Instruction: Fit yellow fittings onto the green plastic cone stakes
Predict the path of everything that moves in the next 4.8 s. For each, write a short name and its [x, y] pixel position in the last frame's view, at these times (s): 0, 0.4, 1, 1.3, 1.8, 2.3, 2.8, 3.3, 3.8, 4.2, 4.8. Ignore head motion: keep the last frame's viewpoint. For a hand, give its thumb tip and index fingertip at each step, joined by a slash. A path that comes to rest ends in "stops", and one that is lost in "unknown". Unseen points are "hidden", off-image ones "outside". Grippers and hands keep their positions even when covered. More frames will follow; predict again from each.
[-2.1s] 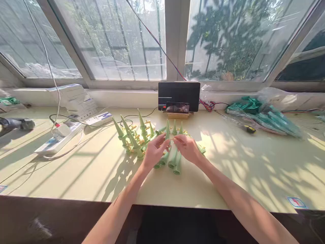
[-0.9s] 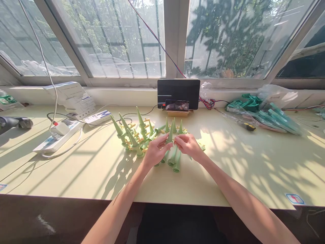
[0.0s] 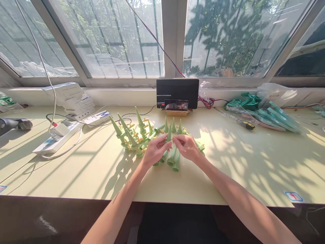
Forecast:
green plastic cone stake: [169, 134] [169, 134] [169, 135] [169, 137] [178, 141] hidden hidden hidden hidden hidden hidden
small yellow fitting: hidden hidden hidden hidden hidden hidden [163, 140] [173, 132] [179, 139] [179, 140] [177, 142]
left hand: [172, 144]/[172, 134] [172, 144]/[172, 133] [171, 142]/[170, 134] [171, 141]/[169, 136] [159, 134]/[160, 138] [159, 134]/[161, 137] [159, 135]/[162, 139] [170, 144]/[168, 146] [175, 152]/[169, 154] [171, 145]/[167, 149] [172, 145]/[169, 148]
right hand: [174, 139]/[179, 148] [174, 139]/[181, 147] [173, 139]/[179, 147] [173, 143]/[176, 151] [173, 149]/[182, 154] [167, 138]/[165, 140] [163, 143]/[162, 144] [176, 135]/[174, 138] [181, 140]/[179, 141] stops

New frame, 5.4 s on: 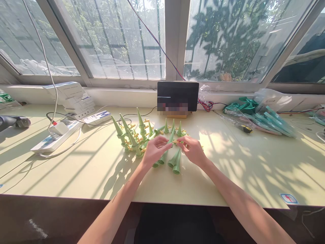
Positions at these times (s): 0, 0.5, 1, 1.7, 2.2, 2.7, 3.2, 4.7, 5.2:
green plastic cone stake: [172, 137] [169, 137] [171, 139] [171, 139] [171, 138] [171, 138] [171, 139] [169, 137] [165, 136]
left hand: [173, 144]/[169, 143] [173, 146]/[172, 138] [174, 148]/[173, 138] [174, 148]/[174, 139] [174, 147]/[173, 139] [174, 147]/[173, 139] [174, 147]/[173, 139] [170, 144]/[171, 135] [164, 140]/[167, 134]
right hand: [179, 144]/[176, 144] [178, 143]/[177, 144] [179, 141]/[181, 149] [178, 142]/[181, 150] [177, 144]/[179, 147] [176, 145]/[177, 145] [177, 144]/[177, 148] [178, 140]/[181, 151] [179, 143]/[188, 149]

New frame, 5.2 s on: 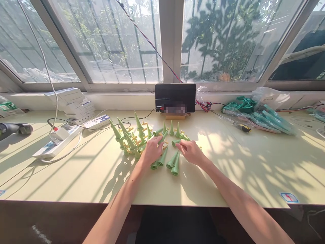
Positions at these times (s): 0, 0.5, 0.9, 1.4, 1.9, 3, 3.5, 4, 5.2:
green plastic cone stake: [163, 138] [167, 141] [169, 141] [169, 141] [169, 141] hidden hidden hidden hidden
green plastic cone stake: [175, 166] [175, 166] [175, 166] [177, 166] [174, 154] [158, 133] [157, 132] [158, 133] [168, 140]
left hand: [163, 142]/[165, 136] [166, 143]/[167, 139] [165, 142]/[167, 139] [163, 139]/[164, 142] [166, 142]/[167, 145] [162, 138]/[159, 141] [161, 137]/[161, 140] [161, 136]/[162, 140] [171, 142]/[170, 148]
right hand: [177, 144]/[187, 150] [176, 151]/[178, 153] [172, 165]/[178, 158] [172, 171]/[177, 160] [173, 163]/[178, 152] [172, 148]/[170, 149] [169, 147]/[172, 153] [168, 148]/[171, 150] [175, 145]/[176, 144]

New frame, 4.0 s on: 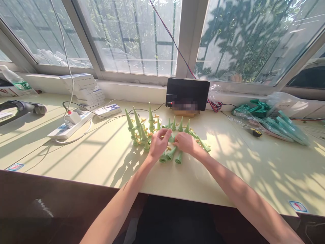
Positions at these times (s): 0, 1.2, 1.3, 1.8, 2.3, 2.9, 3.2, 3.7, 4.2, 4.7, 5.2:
green plastic cone stake: [170, 126] [178, 135] [179, 134] [182, 136] [177, 129] [178, 118] [182, 124] [183, 125] stops
small yellow fitting: hidden [183, 140] [183, 140] [185, 140] [188, 138] [191, 134] [190, 133] [188, 135] stops
left hand: [172, 130]/[172, 134] [182, 137]/[179, 142] [182, 137]/[180, 142] [185, 142]/[183, 144] [180, 136]/[179, 137] [184, 125]/[182, 128] [183, 129]/[185, 132] [186, 132]/[186, 135] [186, 132]/[182, 138] [185, 133]/[183, 132] [186, 134]/[183, 135]
right hand: [175, 143]/[178, 145] [185, 141]/[186, 140] [185, 140]/[183, 137] [186, 140]/[185, 139] [189, 136]/[192, 137] [191, 135]/[191, 134] [192, 134]/[189, 132] [191, 135]/[188, 135] [192, 138]/[186, 139] [190, 135]/[190, 133] [188, 137]/[187, 143]

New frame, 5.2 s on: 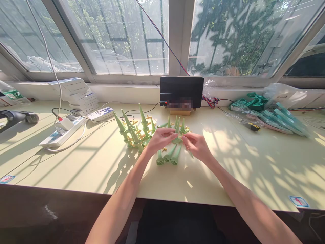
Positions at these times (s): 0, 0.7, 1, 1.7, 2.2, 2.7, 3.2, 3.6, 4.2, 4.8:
green plastic cone stake: [178, 127] [181, 130] [181, 130] [182, 130] [179, 129] [182, 129] [180, 129] [180, 129] [165, 124] [161, 129]
left hand: [179, 134]/[177, 135] [181, 136]/[180, 135] [182, 136]/[181, 135] [182, 136]/[183, 136] [181, 135]/[182, 140] [182, 136]/[182, 139] [181, 136]/[181, 142] [181, 136]/[180, 141] [170, 129]/[167, 127] [167, 130]/[165, 124]
right hand: [182, 137]/[182, 143] [184, 137]/[186, 146] [183, 137]/[186, 146] [185, 137]/[185, 145] [185, 137]/[184, 145] [185, 137]/[187, 146] [186, 138]/[187, 147] [185, 138]/[188, 147] [179, 139]/[178, 141] [165, 145]/[165, 146]

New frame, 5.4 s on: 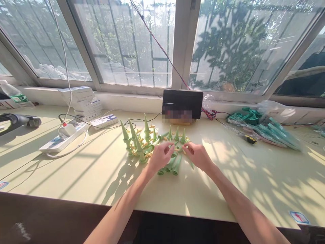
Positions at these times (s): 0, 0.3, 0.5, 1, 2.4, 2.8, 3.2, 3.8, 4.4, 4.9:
green plastic cone stake: hidden hidden hidden hidden [176, 150] [175, 153] [175, 148] [173, 138] [175, 140] [177, 141]
left hand: [175, 146]/[176, 148] [178, 152]/[176, 160] [178, 151]/[172, 162] [178, 150]/[178, 152] [180, 153]/[175, 152] [180, 155]/[177, 151] [177, 153]/[176, 151] [176, 144]/[173, 140] [179, 147]/[177, 144] [180, 149]/[178, 145]
right hand: [183, 147]/[183, 150] [184, 144]/[184, 147] [183, 146]/[182, 146] [183, 147]/[182, 147] [188, 142]/[187, 145] [187, 144]/[185, 146] [187, 143]/[186, 146] [186, 144]/[184, 144] [183, 147]/[181, 147] [184, 146]/[183, 150]

